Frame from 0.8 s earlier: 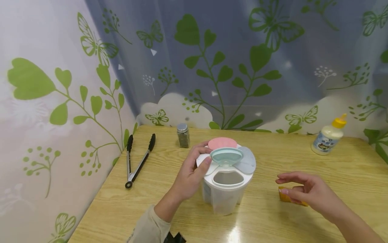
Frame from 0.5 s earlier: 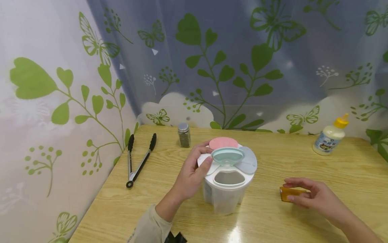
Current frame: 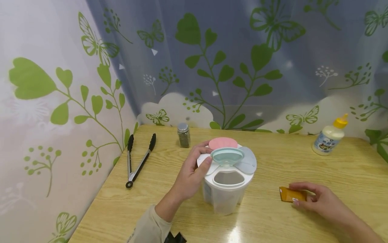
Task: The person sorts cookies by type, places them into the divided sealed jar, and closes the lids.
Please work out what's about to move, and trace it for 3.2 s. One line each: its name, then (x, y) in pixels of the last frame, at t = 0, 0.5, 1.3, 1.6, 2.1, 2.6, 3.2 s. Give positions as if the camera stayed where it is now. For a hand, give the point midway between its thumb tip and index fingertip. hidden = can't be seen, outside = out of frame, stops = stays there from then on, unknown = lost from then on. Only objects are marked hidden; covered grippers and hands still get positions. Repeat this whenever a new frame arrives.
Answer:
orange wrapped cookie packet: (293, 195) (296, 194) (292, 189) (285, 185) (274, 178) (257, 165) (225, 183)
right hand: (287, 188) (287, 189) (285, 182) (280, 178) (271, 172) (255, 160) (241, 160)

